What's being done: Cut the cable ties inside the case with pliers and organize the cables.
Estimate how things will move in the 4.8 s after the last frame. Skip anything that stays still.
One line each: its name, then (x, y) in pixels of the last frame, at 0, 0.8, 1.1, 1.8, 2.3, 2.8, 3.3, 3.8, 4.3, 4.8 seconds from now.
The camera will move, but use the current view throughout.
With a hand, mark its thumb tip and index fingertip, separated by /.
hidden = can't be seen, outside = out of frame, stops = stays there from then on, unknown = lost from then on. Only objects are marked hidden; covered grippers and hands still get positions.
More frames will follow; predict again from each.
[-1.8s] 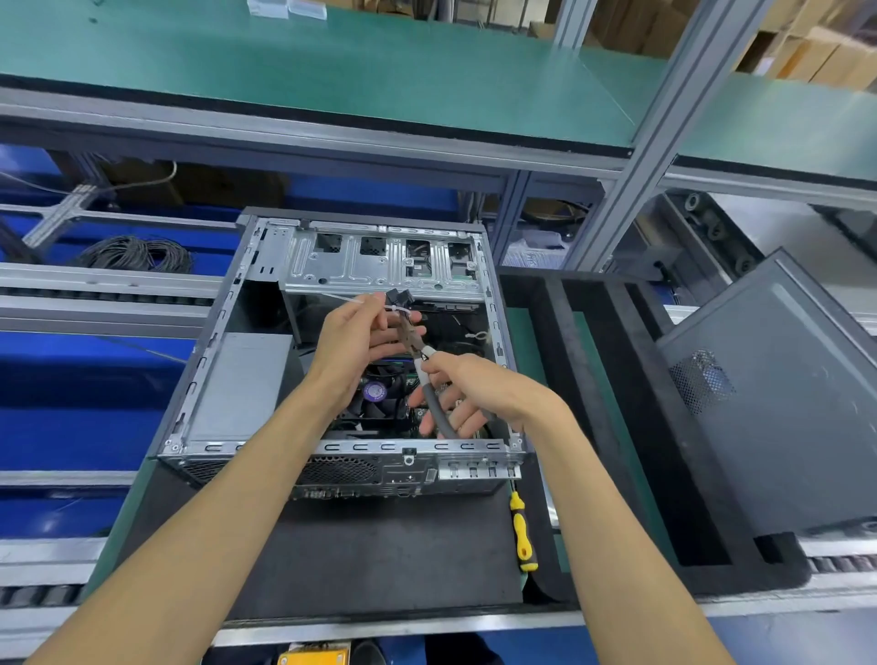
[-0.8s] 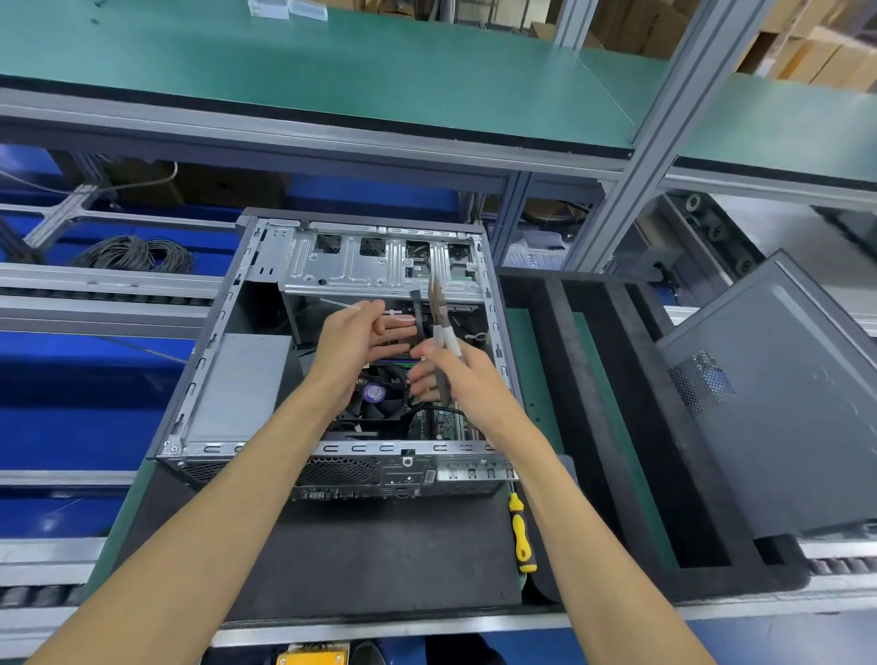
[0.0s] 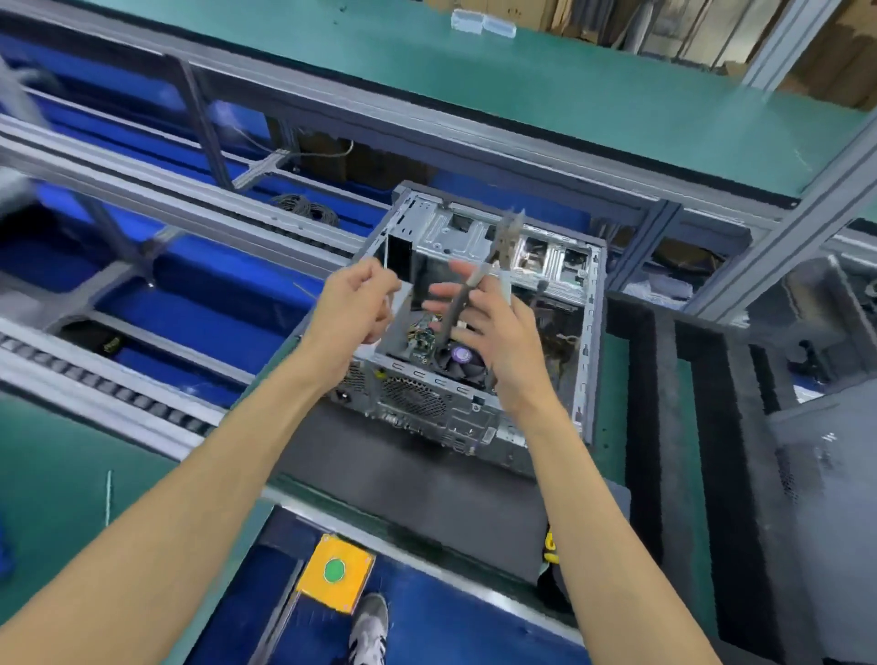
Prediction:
grey-handled cutting pliers: (486, 270) outside outside outside outside hidden hidden hidden hidden hidden
white cable tie: (385, 261) outside outside outside outside hidden hidden hidden hidden hidden
black cable bundle: hidden hidden hidden hidden (519, 340) (519, 340) (535, 319) (534, 302) (553, 307) (494, 278)
yellow and black power cables: (418, 333) (418, 333) (418, 333) (418, 333) (418, 333) (418, 333) (418, 333) (418, 333) (483, 295) (469, 288)
left hand: (396, 284)/(381, 296) outside outside outside (58, 526)/(102, 496) (402, 369)/(419, 373) (518, 310)/(509, 311) (535, 276)/(542, 289) (473, 352)/(485, 340) (512, 264)/(520, 265)
right hand: (474, 289)/(452, 270) outside outside outside (123, 478)/(101, 424) (510, 370)/(503, 392) (552, 329)/(557, 314) (530, 314)/(532, 298) (556, 296)/(558, 288) (506, 264)/(510, 262)

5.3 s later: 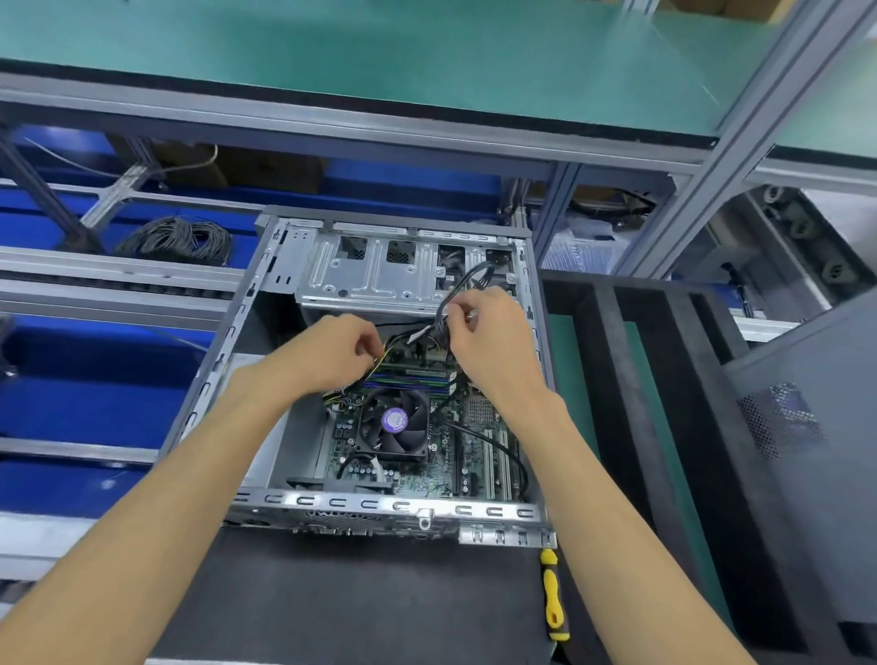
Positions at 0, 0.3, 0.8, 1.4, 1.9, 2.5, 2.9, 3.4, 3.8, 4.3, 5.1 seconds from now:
black cable bundle: (449, 326) (456, 339) (474, 339) (492, 355) (496, 364) (469, 350) (466, 350) (461, 352) (444, 367) (456, 354) (474, 352)
yellow and black power cables: (377, 359) (377, 361) (381, 357) (380, 359) (380, 359) (419, 345) (382, 357) stops
left hand: (369, 359)/(379, 361) (344, 401)/(351, 392) (348, 397)/(349, 404) (502, 429)/(487, 438) (514, 394)/(498, 411) (413, 345)/(416, 348) (451, 486)/(435, 476) (464, 387)/(446, 404) (391, 417)/(372, 431) (370, 461)/(359, 443) (364, 468)/(344, 473)
right hand: (454, 305)/(445, 321) (461, 324)/(480, 358) (465, 321)/(489, 360) (502, 298)/(515, 333) (524, 333)/(541, 292) (470, 313)/(472, 345) (468, 316)/(478, 353) (461, 315)/(470, 348) (446, 348)/(428, 371) (370, 379)/(389, 387) (387, 367)/(404, 393)

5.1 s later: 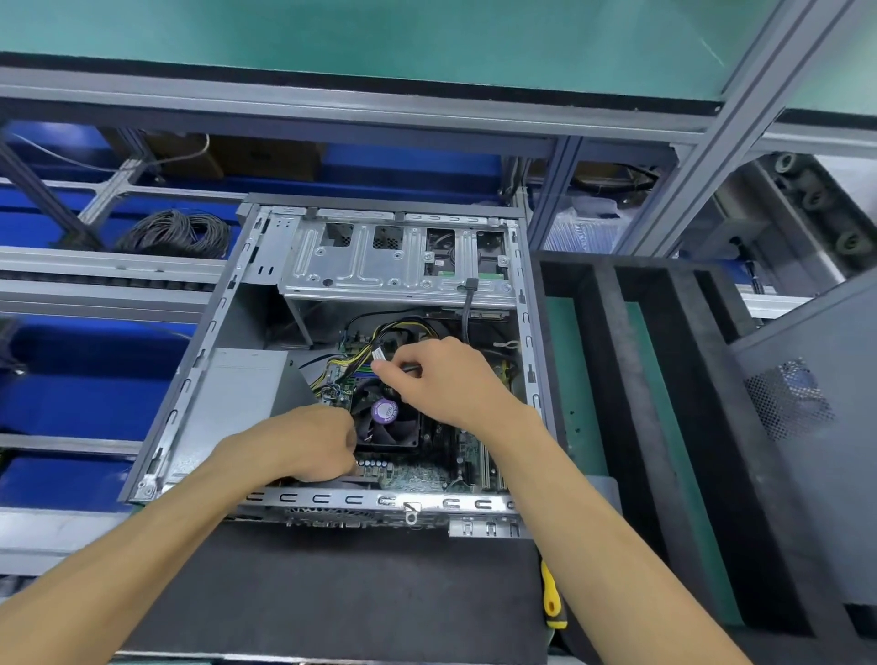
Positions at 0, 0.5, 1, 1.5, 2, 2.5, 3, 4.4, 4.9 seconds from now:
black cable bundle: (463, 340) (468, 334) (462, 342) (442, 366) stops
yellow and black power cables: (359, 357) (359, 357) (353, 354) (316, 336) (321, 331) (323, 333) (334, 349) (348, 356) (351, 350)
left hand: (355, 461)/(333, 467) (390, 433)/(357, 459) (341, 383)/(345, 363) (321, 338)/(328, 335) (322, 338)/(326, 340) (323, 341)/(327, 341) (330, 369)/(344, 346) (355, 330)/(348, 346) (351, 347)/(356, 343)
right hand: (373, 358)/(392, 384) (382, 363)/(382, 371) (381, 409)/(384, 408) (334, 394)/(341, 366) (322, 386)/(349, 400) (322, 368)/(342, 394) (366, 348)/(388, 363) (373, 349)/(378, 343) (363, 358)/(360, 332)

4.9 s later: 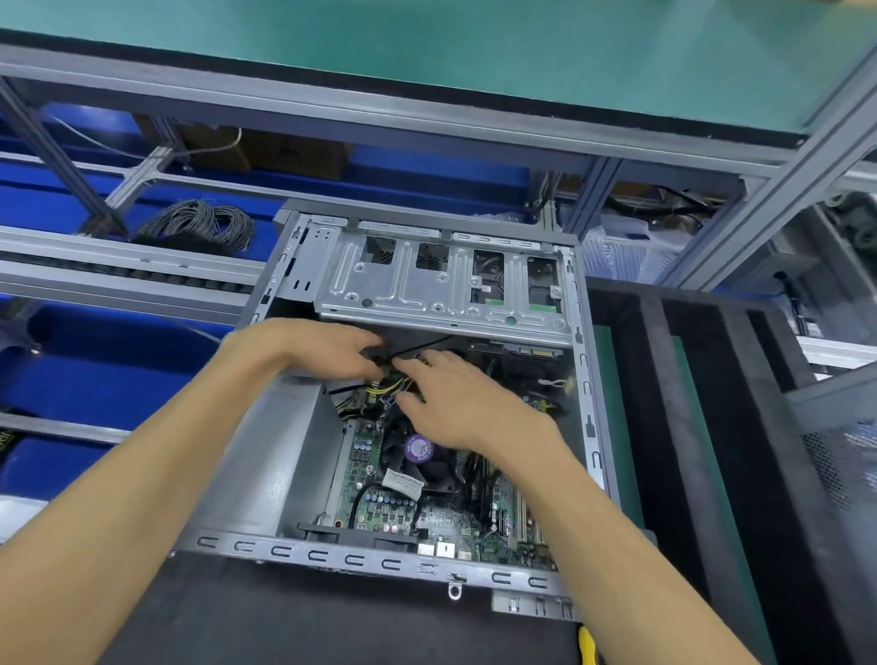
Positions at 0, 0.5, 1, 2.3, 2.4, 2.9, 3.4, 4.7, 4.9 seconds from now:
black cable bundle: (480, 477) (480, 477) (480, 477) (507, 447) (504, 446) (504, 444) (510, 464) (496, 455) (496, 436)
yellow and black power cables: (388, 378) (397, 370) (397, 374) (430, 376) stops
left hand: (386, 373)/(389, 366) (375, 357)/(362, 368) (379, 359)/(364, 388) (545, 403)/(521, 423) (545, 390)/(530, 418) (537, 385)/(516, 393) (548, 400)/(536, 391) (544, 411)/(523, 392) (549, 391)/(530, 393)
right hand: (399, 387)/(396, 356) (531, 337)/(515, 338) (540, 342)/(546, 316) (578, 327)/(593, 287) stops

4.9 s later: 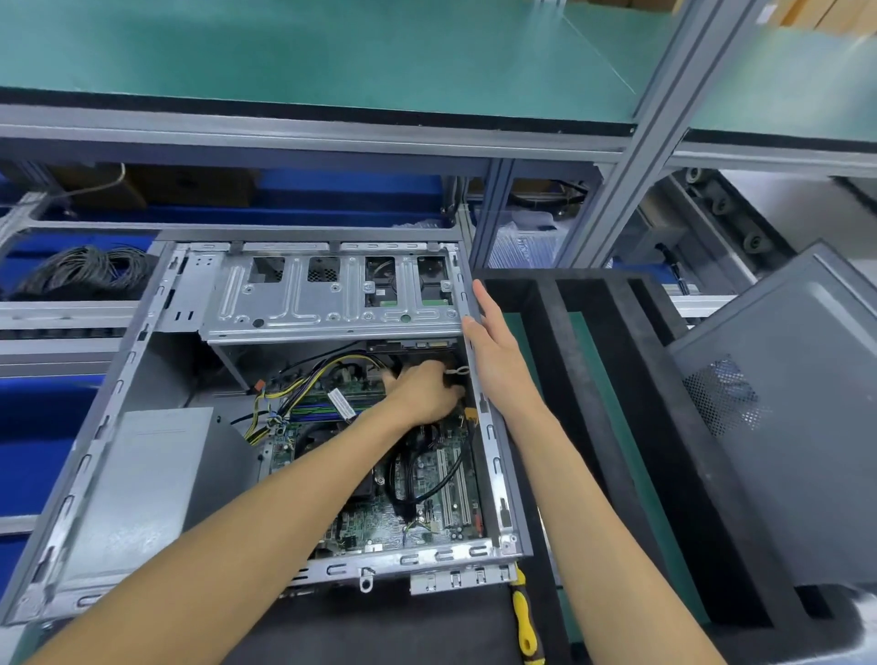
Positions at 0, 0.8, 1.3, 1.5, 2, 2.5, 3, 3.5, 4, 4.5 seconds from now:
black cable bundle: (414, 432) (416, 430) (410, 447) (406, 428) (395, 455) (406, 459) stops
yellow and black power cables: (312, 376) (312, 376) (312, 376) (312, 376) (335, 368) (354, 364) stops
left hand: (459, 380)/(444, 385) (431, 359)/(429, 366) (443, 392)/(445, 374) (374, 393)/(402, 390) (318, 371)/(331, 380) (331, 371)/(338, 353) (344, 376)/(338, 363) (347, 372)/(344, 362) (345, 375)/(341, 365) (345, 375)/(348, 359)
right hand: (466, 317)/(475, 279) (467, 317)/(475, 280) (467, 316)/(475, 279) (466, 316)/(471, 279) (366, 408)/(343, 394) (377, 426)/(374, 431) (385, 424)/(384, 438) (395, 420)/(370, 423) (395, 423)/(382, 424) (396, 421)/(386, 425)

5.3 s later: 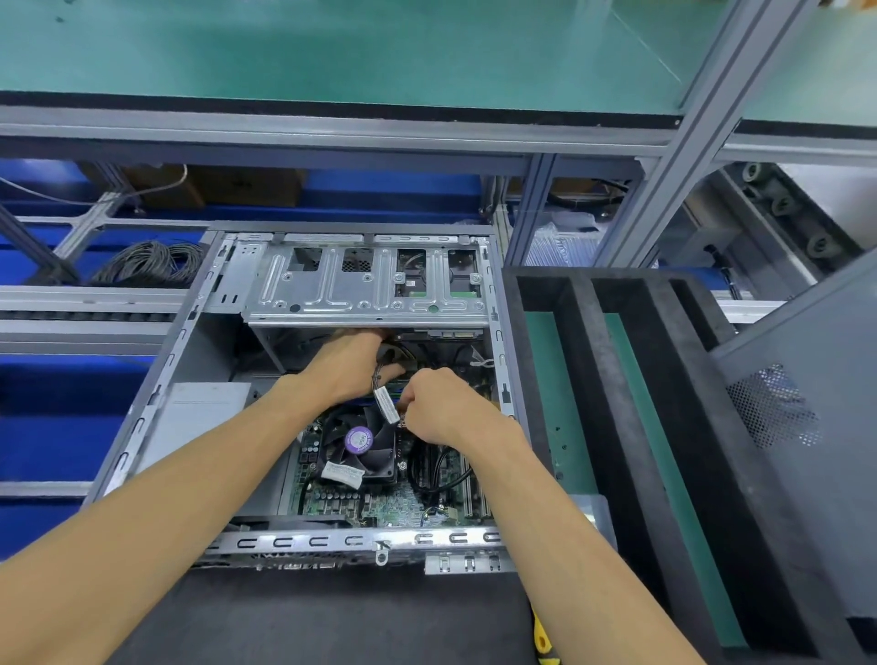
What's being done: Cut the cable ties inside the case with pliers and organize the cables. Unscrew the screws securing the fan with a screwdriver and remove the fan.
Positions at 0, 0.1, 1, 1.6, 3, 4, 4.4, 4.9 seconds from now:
black cable bundle: (426, 446) (427, 445) (432, 458) (434, 452) (432, 443) (448, 440) stops
yellow and black power cables: (386, 351) (391, 351) (401, 352) (402, 352) (401, 352) (316, 421) stops
left hand: (400, 368)/(383, 351) (401, 368)/(384, 352) (384, 366)/(390, 368) (389, 365)/(395, 367) (388, 364)/(385, 366) (403, 348)/(429, 334) (467, 394)/(492, 352) (445, 514)/(469, 487)
right hand: (421, 410)/(409, 412) (425, 399)/(415, 393) (422, 441)/(431, 413) (421, 433)/(430, 404) (429, 408)/(439, 410) (505, 285)/(478, 295) (605, 354)/(605, 365) (536, 609)/(557, 619)

